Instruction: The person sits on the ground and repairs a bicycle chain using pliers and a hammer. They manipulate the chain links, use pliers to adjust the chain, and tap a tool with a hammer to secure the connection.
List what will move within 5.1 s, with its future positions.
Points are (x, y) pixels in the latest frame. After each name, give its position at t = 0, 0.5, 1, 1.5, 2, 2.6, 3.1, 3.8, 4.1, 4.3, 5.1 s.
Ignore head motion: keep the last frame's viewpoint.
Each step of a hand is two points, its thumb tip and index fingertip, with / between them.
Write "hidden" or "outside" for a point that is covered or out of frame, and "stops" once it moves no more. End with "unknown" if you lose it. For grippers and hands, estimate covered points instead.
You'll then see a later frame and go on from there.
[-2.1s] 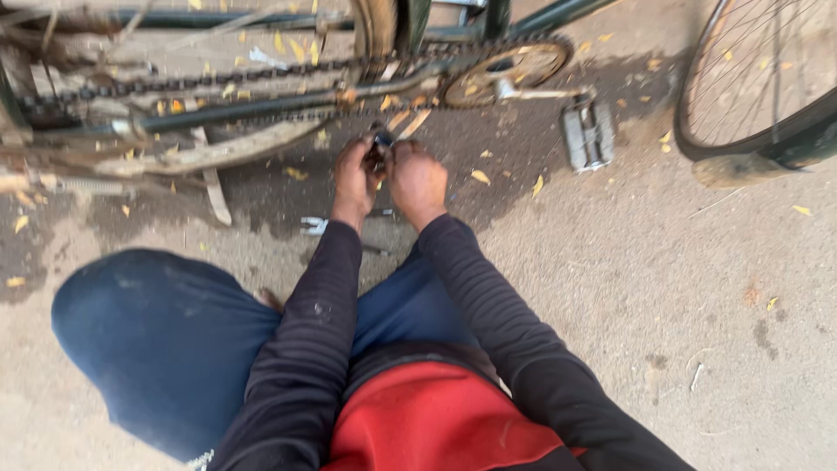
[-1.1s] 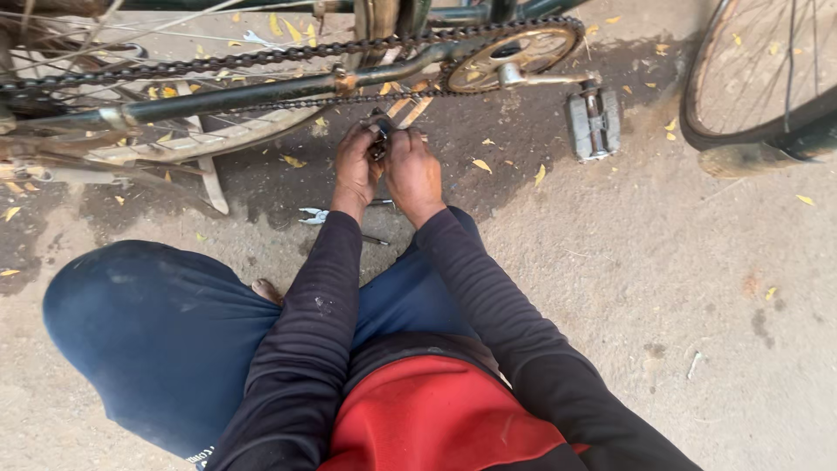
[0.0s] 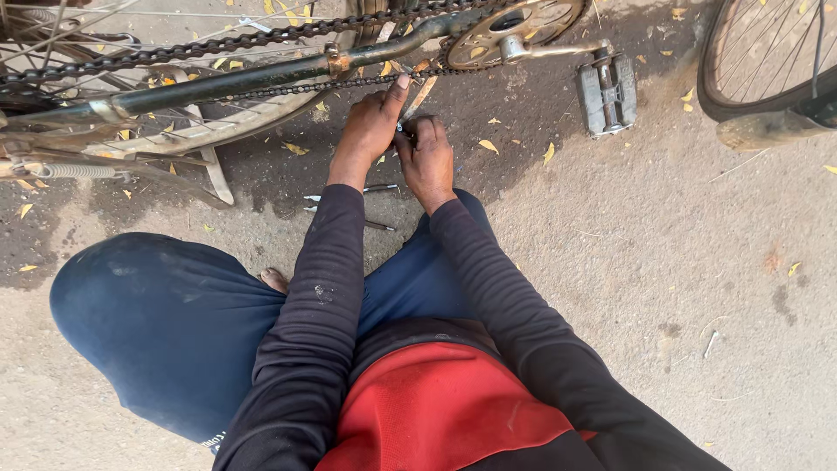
small metal chain breaker tool: (400, 128) (399, 129) (400, 131) (392, 125) (394, 127) (395, 126) (392, 123) (380, 108) (385, 110) (384, 109) (362, 102)
left hand: (404, 76)/(397, 108) (399, 77)/(396, 116) (400, 72)/(392, 116) (391, 70)/(388, 119) (395, 70)/(395, 117) (400, 64)/(389, 103) (392, 70)/(393, 116) (381, 59)/(378, 94) (381, 67)/(384, 102) (385, 67)/(381, 104) (348, 87)/(365, 83)
right hand: (398, 136)/(410, 126) (393, 142)/(408, 128) (392, 150)/(409, 134) (390, 135)/(406, 129) (394, 132)/(401, 121) (390, 132)/(408, 122) (393, 130)/(402, 121) (380, 112)/(387, 101) (383, 117)/(396, 114) (391, 102)/(390, 108) (543, 275)/(535, 274)

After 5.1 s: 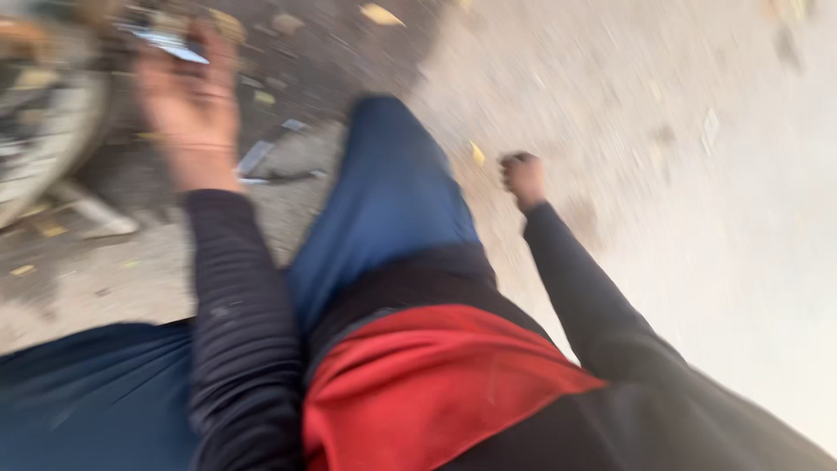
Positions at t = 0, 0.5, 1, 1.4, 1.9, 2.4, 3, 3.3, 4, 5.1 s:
metal pliers: (265, 164) (265, 164) (259, 157) (272, 110) (254, 100) (236, 102) (252, 91) (256, 108) (259, 88) (252, 97)
left hand: (140, 37)/(162, 18) (146, 28)/(155, 11) (178, 19)/outside (151, 24)/(147, 1) (159, 26)/(154, 10) (160, 25)/(156, 8) (164, 29)/(157, 10) (162, 27)/(156, 9) (164, 30)/(160, 11) (159, 25)/(159, 7)
right hand: (501, 147)/(493, 149) (419, 89)/(421, 80) (255, 157)/(257, 146) (275, 118)/(285, 125) (307, 159)/(285, 129) (300, 137)/(269, 139) (292, 152)/(280, 138) (300, 158)/(274, 144) (289, 143)/(293, 138) (306, 116)/(294, 140)

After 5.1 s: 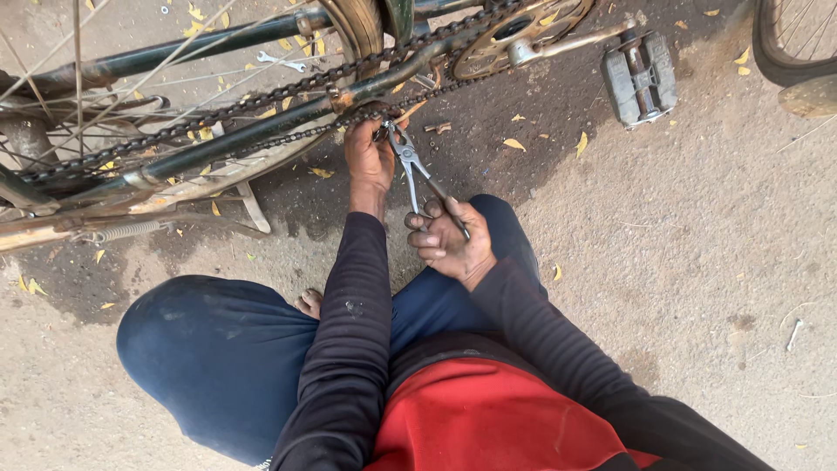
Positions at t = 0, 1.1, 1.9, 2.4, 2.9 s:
metal pliers: (416, 173) (441, 168) stops
small metal chain breaker tool: (386, 127) (383, 116) (391, 84) (389, 82) (383, 87)
left hand: (375, 109)/(381, 99) (381, 92)/(387, 89) (372, 80)/(383, 75) (367, 74)/(380, 70) (342, 87)/(360, 81)
right hand: (450, 198)/(436, 213) (377, 56)/(370, 59) (395, 26)/(381, 27) (392, 37)/(380, 32) (434, 79)/(411, 86)

